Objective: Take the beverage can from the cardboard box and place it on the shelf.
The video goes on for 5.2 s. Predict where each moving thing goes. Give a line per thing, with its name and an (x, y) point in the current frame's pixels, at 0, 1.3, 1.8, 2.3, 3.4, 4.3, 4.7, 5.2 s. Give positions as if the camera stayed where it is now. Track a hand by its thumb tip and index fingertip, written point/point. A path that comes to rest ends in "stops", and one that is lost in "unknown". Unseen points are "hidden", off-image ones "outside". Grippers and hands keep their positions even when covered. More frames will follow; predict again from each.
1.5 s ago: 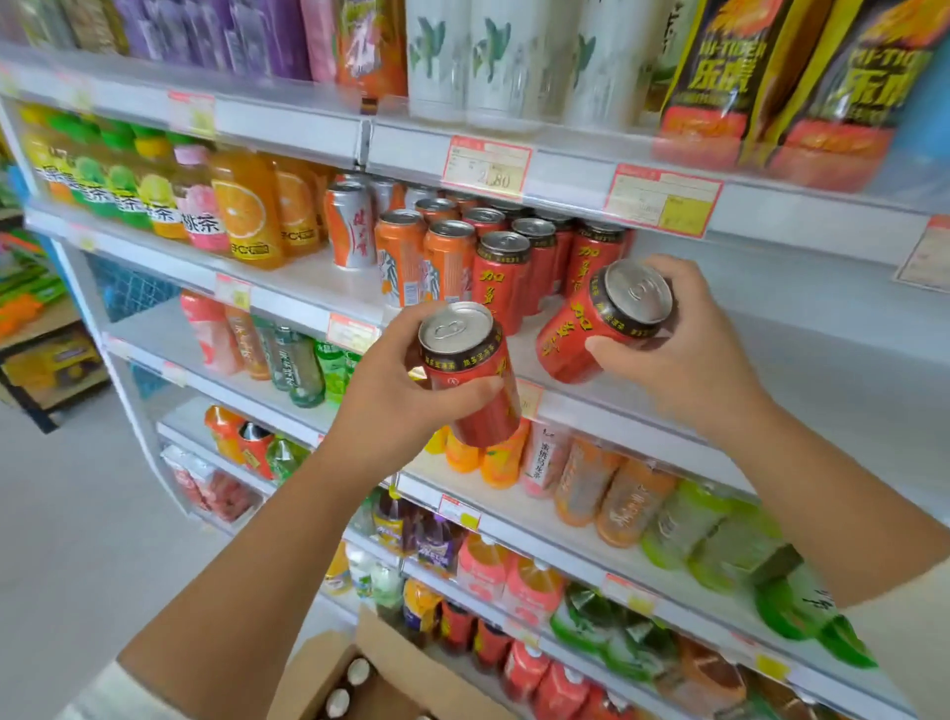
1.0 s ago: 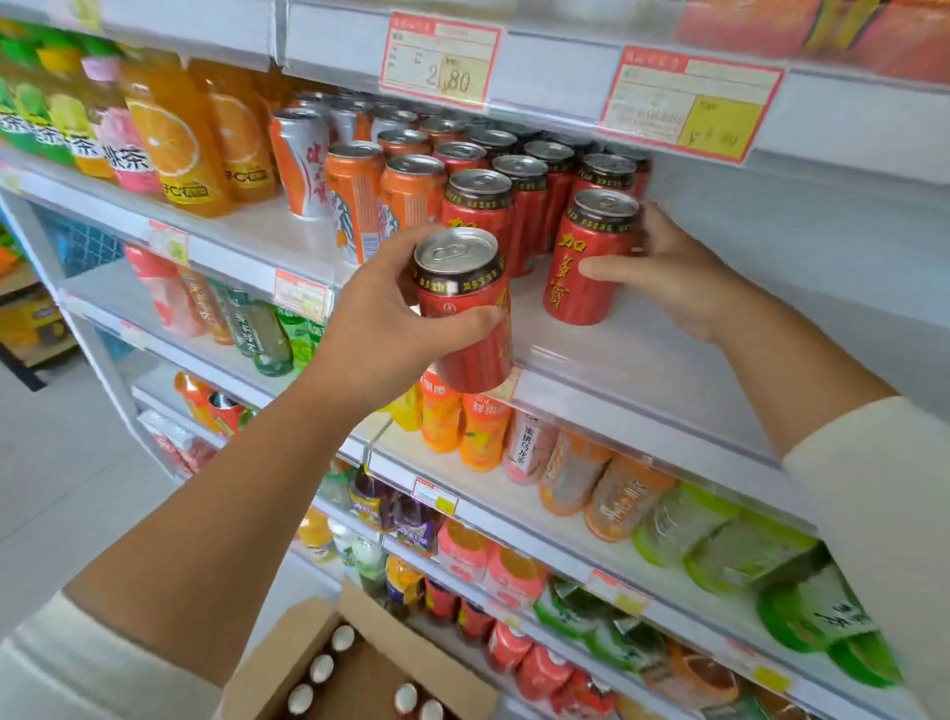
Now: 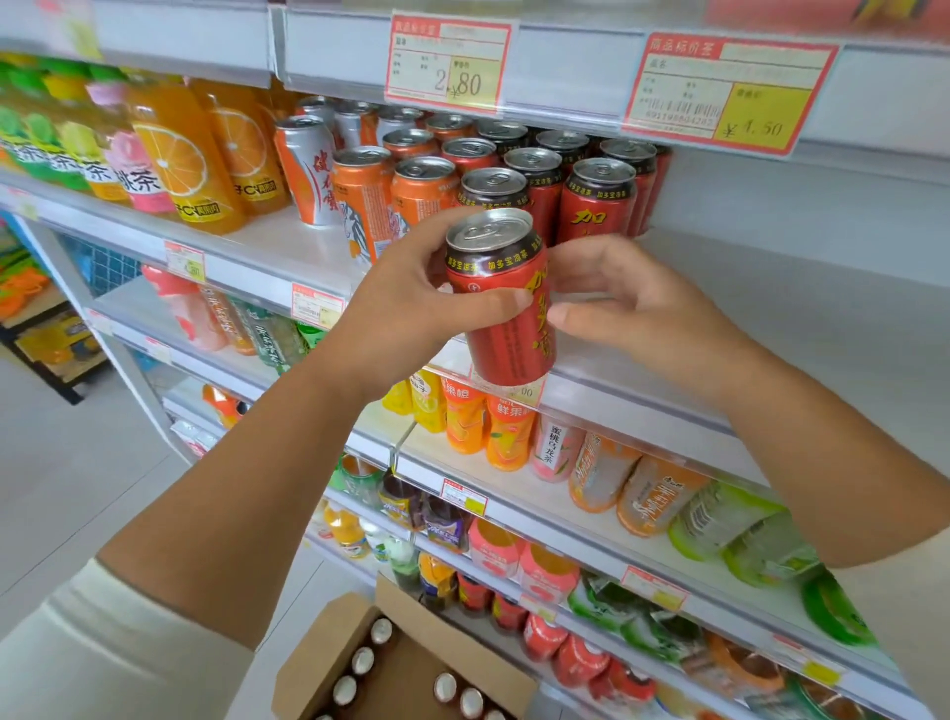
red can with black rim: (502, 297) (564, 255) (558, 250) stops
red can with black rim: hidden hidden outside outside outside (363, 587) (567, 404) (796, 291)
red can with black rim: hidden hidden outside outside outside (303, 588) (418, 413) (641, 284)
left hand: (519, 300)/(505, 224) (497, 366)/(487, 325) (356, 481)/(352, 442) outside outside (339, 606)/(314, 556) (442, 424)/(435, 352) (700, 263)/(650, 225)
right hand: (541, 321)/(545, 266) (536, 303)/(595, 244) (550, 400)/(598, 375) (401, 706)/(399, 689) outside (378, 604)/(409, 551) (573, 419)/(605, 390) (766, 274)/(820, 254)

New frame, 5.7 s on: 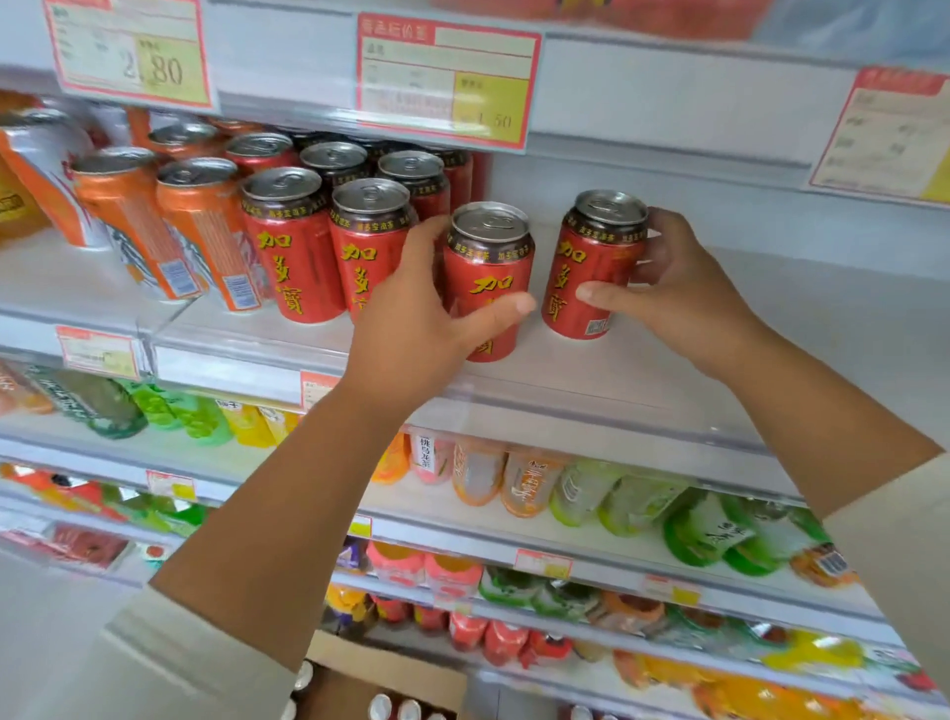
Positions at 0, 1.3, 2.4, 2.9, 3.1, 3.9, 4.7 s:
red can with black rim: (594, 266) (519, 177) (510, 150) stops
red can with black rim: (488, 282) (477, 281) (498, 209) (501, 204) (501, 203) hidden hidden
left hand: (533, 299)/(460, 229) (508, 337)/(443, 262) (418, 393)/(388, 355) (417, 394)/(387, 354) (417, 394)/(385, 351) outside outside
right hand: (576, 291)/(618, 216) (515, 194)/(546, 164) (468, 235)/(528, 176) (485, 237)/(524, 192) (482, 235)/(531, 185) outside outside

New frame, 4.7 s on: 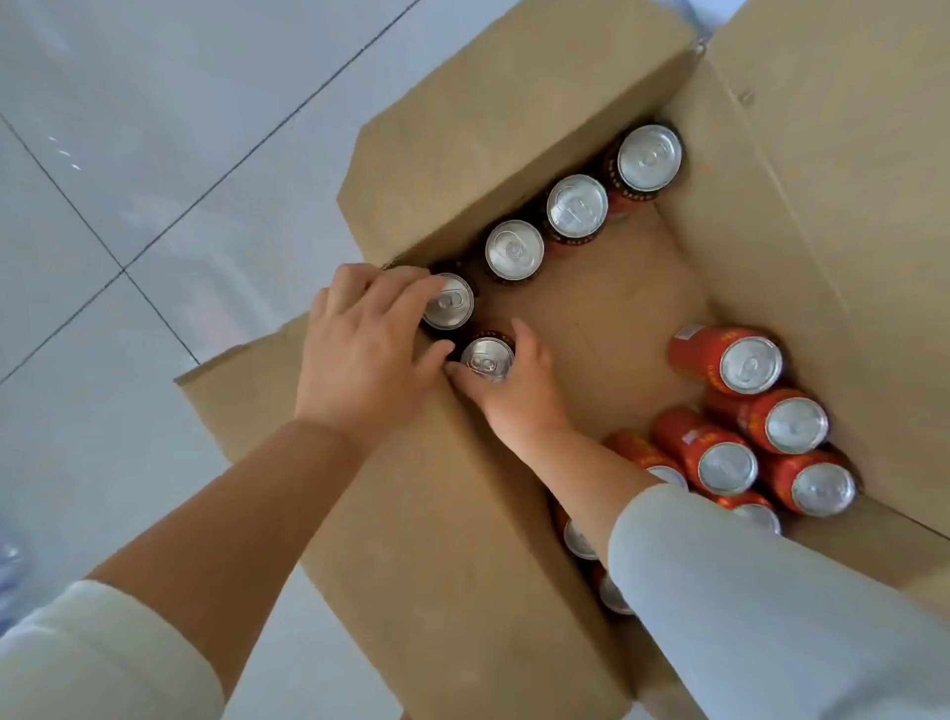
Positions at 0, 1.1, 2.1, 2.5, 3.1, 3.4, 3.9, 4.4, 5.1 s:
red can with black rim: (488, 358) (690, 411) hidden hidden hidden hidden hidden hidden hidden
red can with black rim: (448, 300) (513, 311) hidden hidden hidden hidden hidden hidden hidden
left hand: (442, 342)/(430, 285) (525, 350)/(501, 262) unknown
right hand: (446, 367)/(508, 319) (645, 436)/(691, 367) unknown

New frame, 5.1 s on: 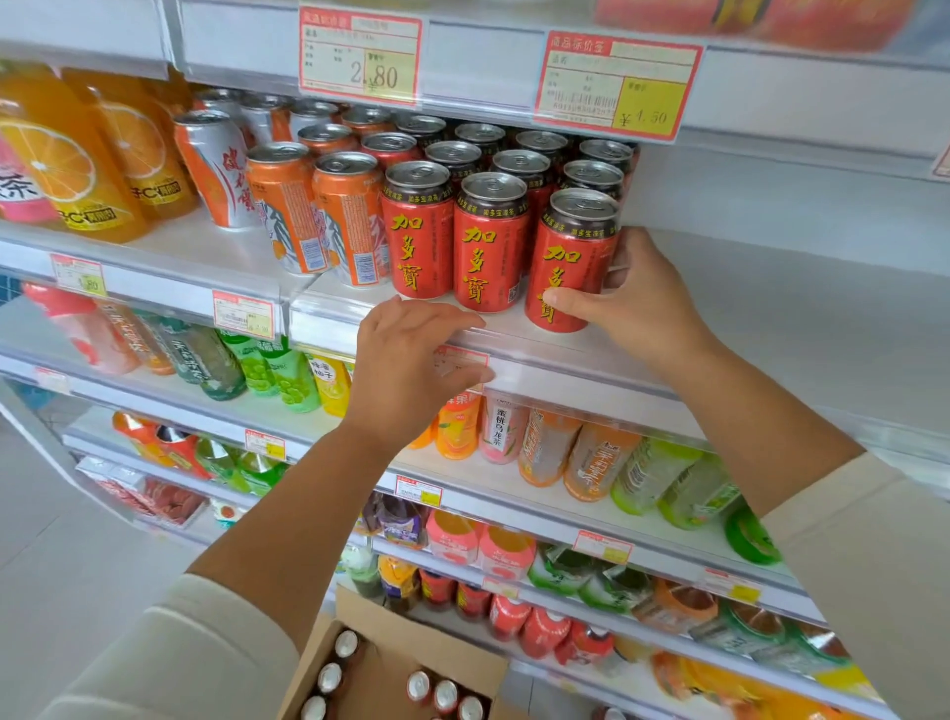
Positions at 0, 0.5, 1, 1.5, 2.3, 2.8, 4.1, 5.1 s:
red can with black rim: (570, 260) (580, 222) stops
red can with black rim: (331, 680) (331, 680) (331, 680) (331, 680) (338, 682) (301, 626) (782, 309) (708, 234)
red can with black rim: (315, 710) (315, 710) (315, 710) (315, 710) (310, 716) (238, 657) (614, 293) (608, 291)
left hand: (494, 371)/(477, 326) (433, 395)/(419, 342) outside (330, 718)/(298, 719) outside/(303, 719) (264, 664)/(249, 639) (643, 313)/(599, 270) (633, 311)/(592, 273)
right hand: (549, 298)/(587, 240) (603, 310)/(650, 277) (369, 703)/(364, 682) (344, 698)/(338, 665) (341, 709)/(337, 668) (314, 647)/(320, 587) (710, 292)/(759, 233) (650, 251)/(706, 189)

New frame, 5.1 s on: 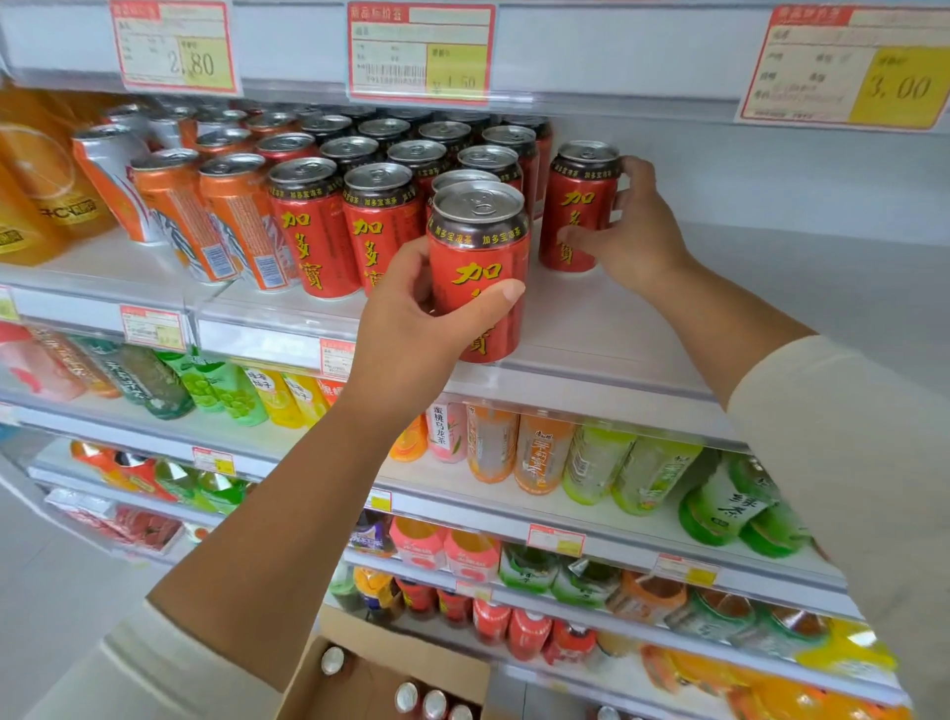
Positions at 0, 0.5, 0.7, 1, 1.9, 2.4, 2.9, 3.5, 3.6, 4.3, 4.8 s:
red can with black rim: (579, 206) (577, 181) (576, 175) (561, 143) (561, 143) (561, 143) hidden hidden hidden hidden hidden
red can with black rim: (478, 272) (485, 269) (485, 270) (487, 270) (573, 207) (571, 192) (570, 176) stops
red can with black rim: (334, 662) (334, 662) (334, 662) (334, 662) (334, 662) (334, 662) (334, 662) (334, 662) (334, 662) (334, 677) (420, 700)
left hand: (508, 291)/(474, 255) (515, 290)/(484, 249) (516, 290)/(482, 249) (514, 293)/(485, 255) (492, 372)/(475, 337) (492, 371)/(476, 338) (237, 548)/(244, 512) outside outside outside outside/(395, 690)
right hand: (559, 233)/(611, 166) (561, 194)/(604, 158) (560, 188)/(602, 155) (562, 205)/(596, 160) (552, 240)/(588, 190) (548, 223)/(597, 186) (404, 429)/(393, 408) (340, 717)/(347, 688) (345, 708)/(349, 673) (333, 693)/(333, 660) (427, 719)/(427, 682)

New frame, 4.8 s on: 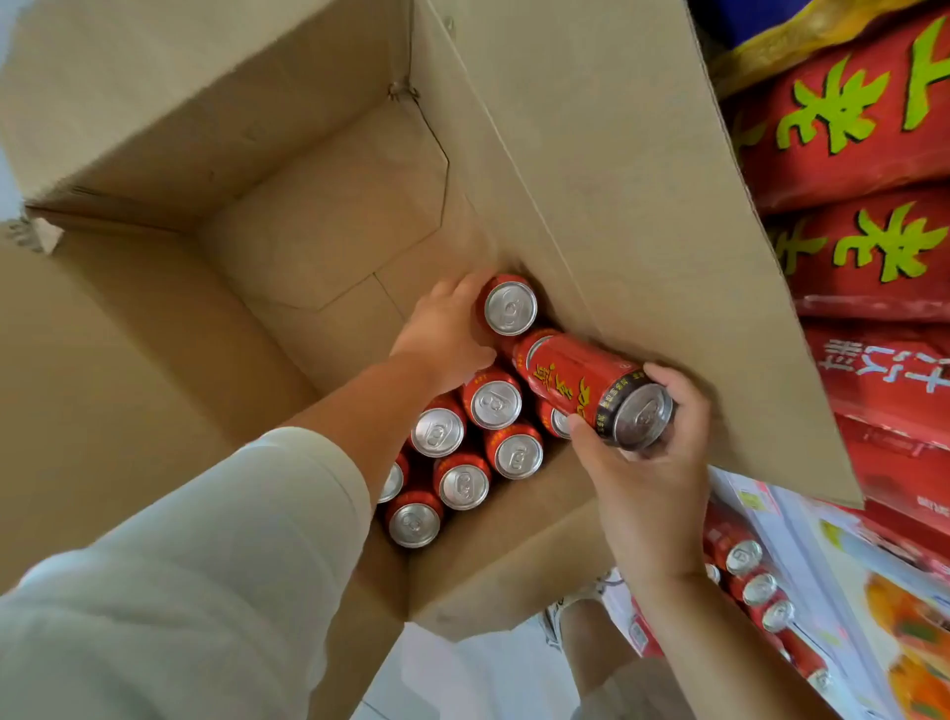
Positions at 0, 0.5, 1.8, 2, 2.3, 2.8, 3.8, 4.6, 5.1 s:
red can with black rim: (594, 387) (732, 473) hidden hidden hidden hidden hidden hidden hidden
all-red can with yellow lettering: (506, 307) (455, 359) hidden hidden hidden hidden hidden hidden hidden
left hand: (487, 357)/(487, 269) (512, 413)/(469, 303) unknown
right hand: (570, 421)/(639, 371) (669, 490)/(796, 404) unknown

